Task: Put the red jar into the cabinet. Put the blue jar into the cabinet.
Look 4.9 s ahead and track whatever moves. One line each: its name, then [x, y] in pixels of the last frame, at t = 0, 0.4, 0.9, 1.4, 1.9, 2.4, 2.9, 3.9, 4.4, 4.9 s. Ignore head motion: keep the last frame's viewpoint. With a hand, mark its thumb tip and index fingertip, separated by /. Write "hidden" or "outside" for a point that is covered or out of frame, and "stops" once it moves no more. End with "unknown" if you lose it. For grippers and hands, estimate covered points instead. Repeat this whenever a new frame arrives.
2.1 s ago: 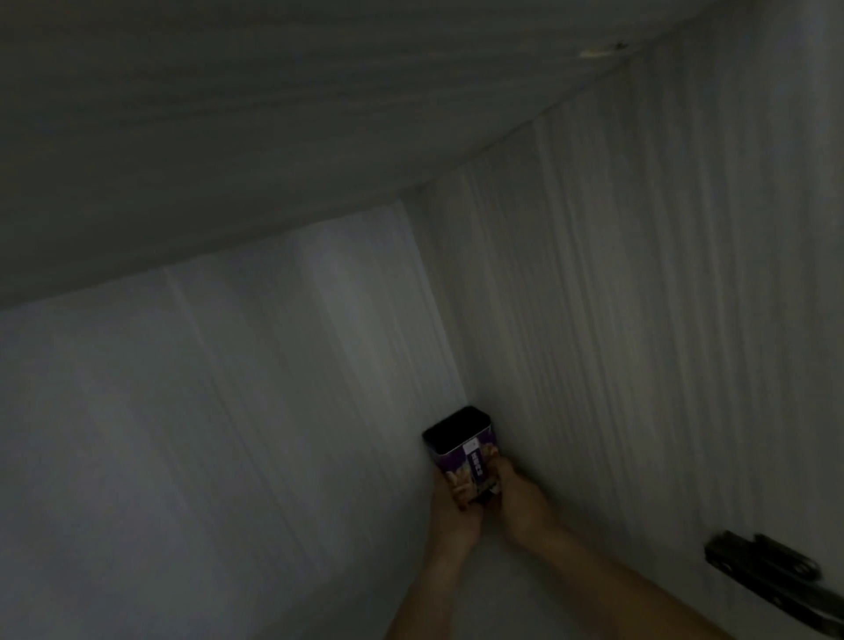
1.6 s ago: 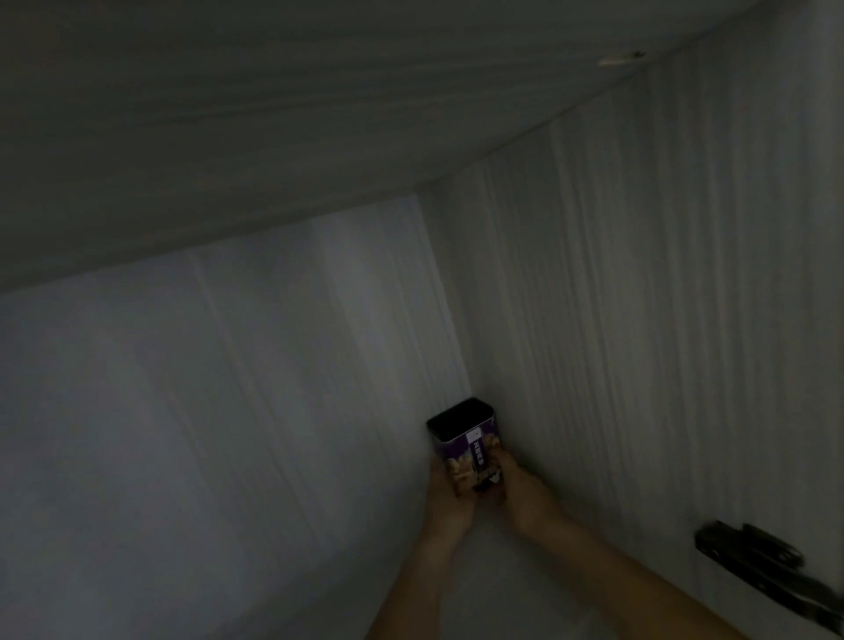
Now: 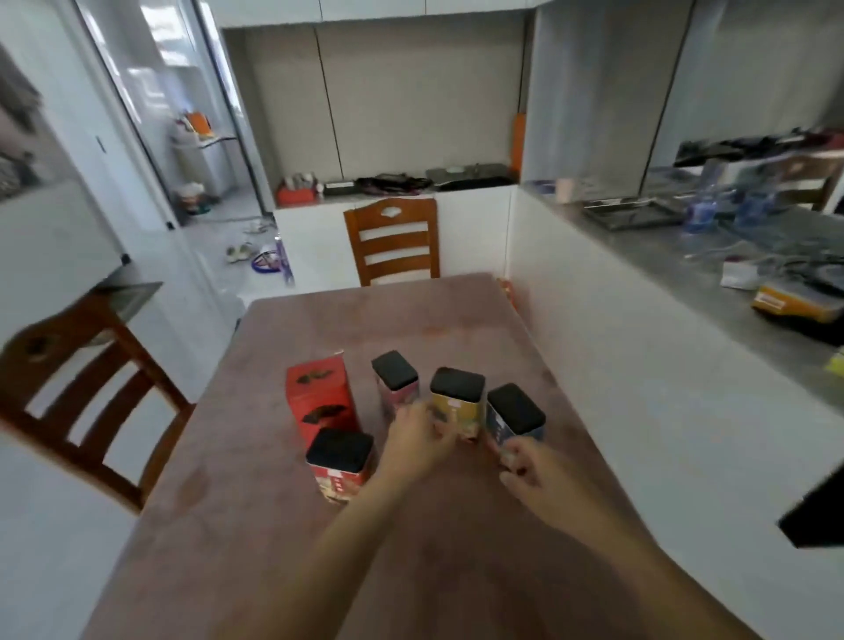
red tea tin with black lid: [342, 466] [349, 457] [612, 593] outside hidden hidden hidden hidden hidden hidden
left hand: [459, 428]/[447, 414] [370, 458]/[339, 422] unknown
right hand: [500, 470]/[499, 444] [372, 473]/[384, 412] unknown

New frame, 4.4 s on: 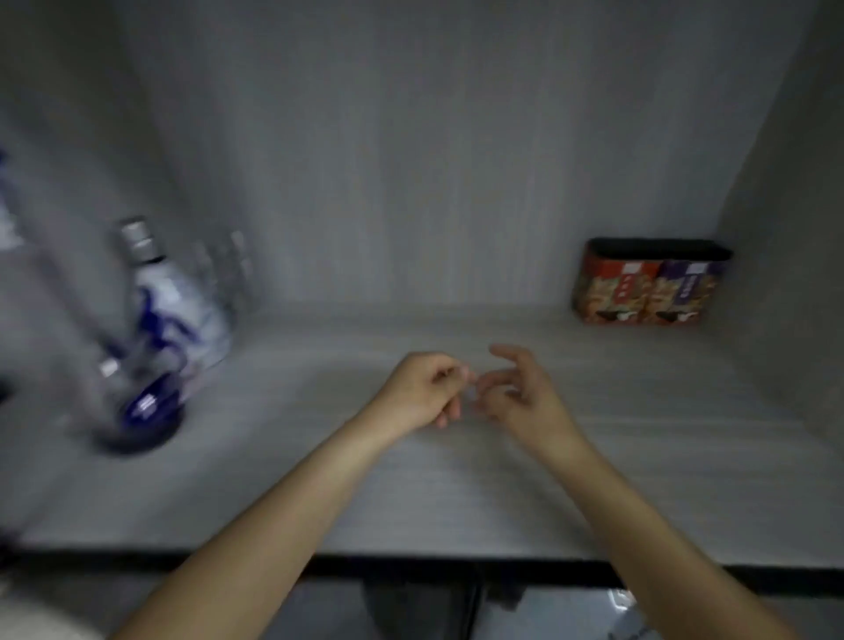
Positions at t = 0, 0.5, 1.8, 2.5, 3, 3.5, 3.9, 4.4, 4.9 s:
blue tea tin with black lid: hidden hidden hidden hidden hidden [558, 448] [579, 327] [600, 316] [563, 315]
left hand: [461, 370]/[474, 384] outside unknown
right hand: [475, 392]/[485, 352] outside unknown

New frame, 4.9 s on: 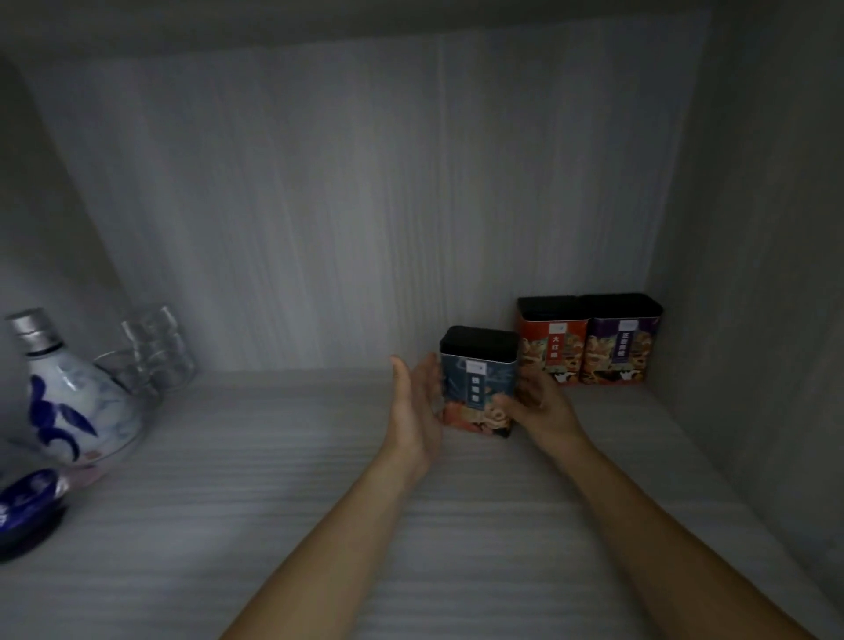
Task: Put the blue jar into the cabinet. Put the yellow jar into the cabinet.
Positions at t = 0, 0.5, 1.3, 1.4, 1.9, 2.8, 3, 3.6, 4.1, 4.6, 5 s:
blue tea tin with black lid: [477, 381] [479, 367] [487, 341] stops
left hand: [398, 354]/[438, 354] [443, 358]/[471, 356] [468, 332]/[468, 333] [469, 346]/[444, 341] [407, 445]/[413, 418] unknown
right hand: [491, 402]/[508, 373] [499, 391]/[511, 374] [482, 378]/[492, 353] [482, 375]/[497, 349] [406, 465]/[424, 420] unknown

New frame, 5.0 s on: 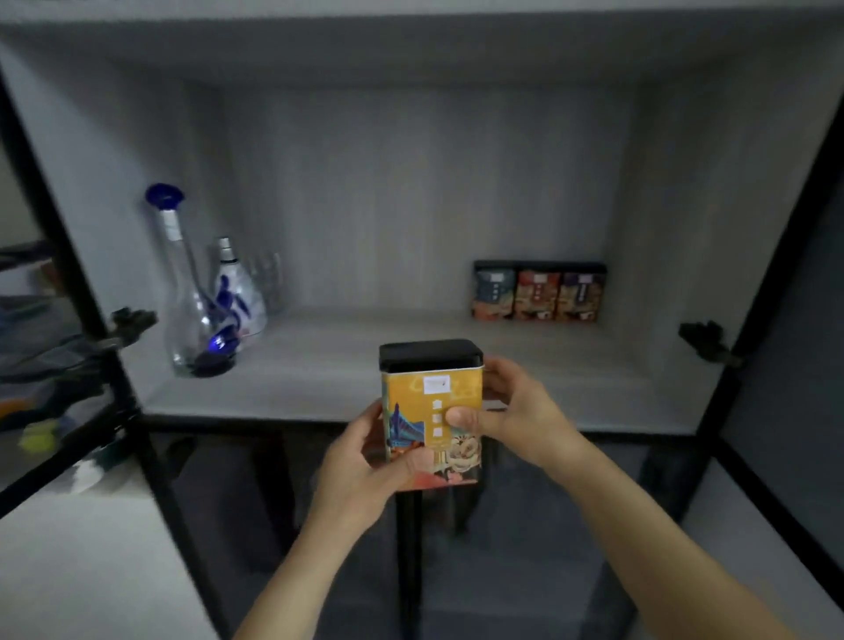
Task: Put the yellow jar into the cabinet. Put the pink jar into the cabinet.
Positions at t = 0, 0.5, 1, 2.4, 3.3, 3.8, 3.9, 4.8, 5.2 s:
yellow tea tin with black lid: [431, 414] [438, 287] [454, 284] stops
left hand: [438, 456]/[407, 410] [441, 314]/[432, 297] [457, 304]/[448, 294] [457, 303]/[450, 298] outside unknown
right hand: [448, 422]/[460, 363] [481, 369]/[502, 336] [476, 366]/[491, 336] [498, 362]/[507, 326] [234, 590]/[223, 535] unknown

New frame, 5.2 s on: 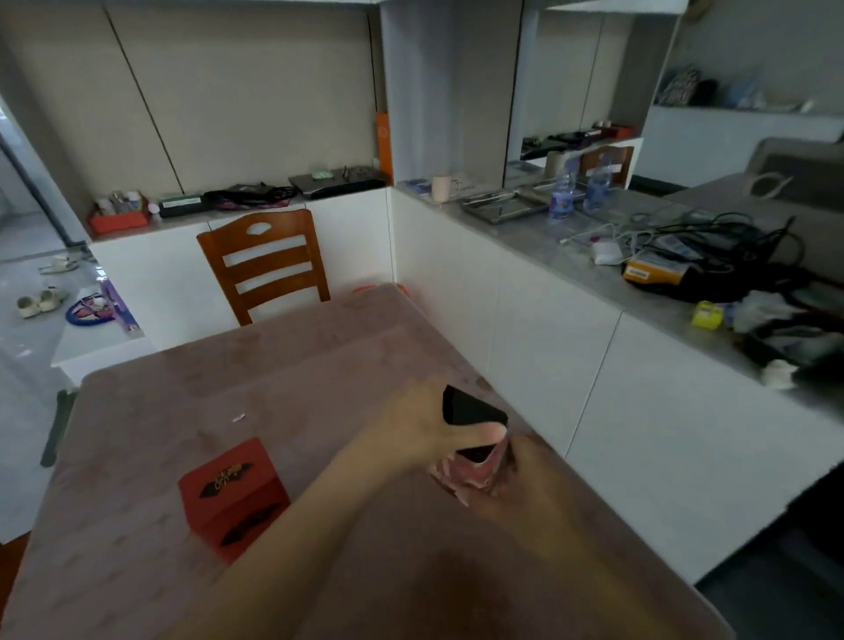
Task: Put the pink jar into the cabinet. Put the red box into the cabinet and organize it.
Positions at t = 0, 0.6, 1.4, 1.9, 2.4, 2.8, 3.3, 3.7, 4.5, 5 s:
pink tea tin with black lid: [472, 446] outside outside outside outside outside outside stops
tall red box with black fan label: [235, 499] [235, 499] [235, 499] [235, 499] [235, 499] [235, 499] [235, 499] [235, 499] [235, 499] [259, 498]
left hand: [503, 424]/[474, 412] outside outside outside outside outside outside outside outside [262, 522]/[218, 482]
right hand: [451, 493]/[478, 440] outside unknown

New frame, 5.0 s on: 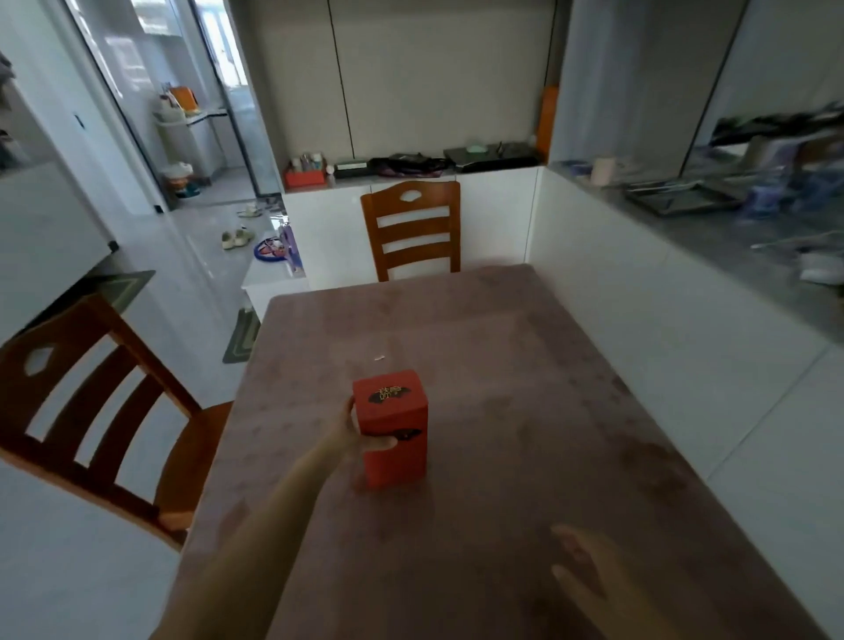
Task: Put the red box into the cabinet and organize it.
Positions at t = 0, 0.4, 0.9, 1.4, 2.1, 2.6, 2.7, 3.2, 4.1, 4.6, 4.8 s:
tall red box with black fan label: [392, 428] [601, 468] hidden hidden hidden hidden hidden hidden hidden hidden hidden
left hand: [401, 444]/[366, 402] [591, 402]/[579, 388] unknown
right hand: [561, 575]/[556, 518] [678, 535]/[661, 425] unknown

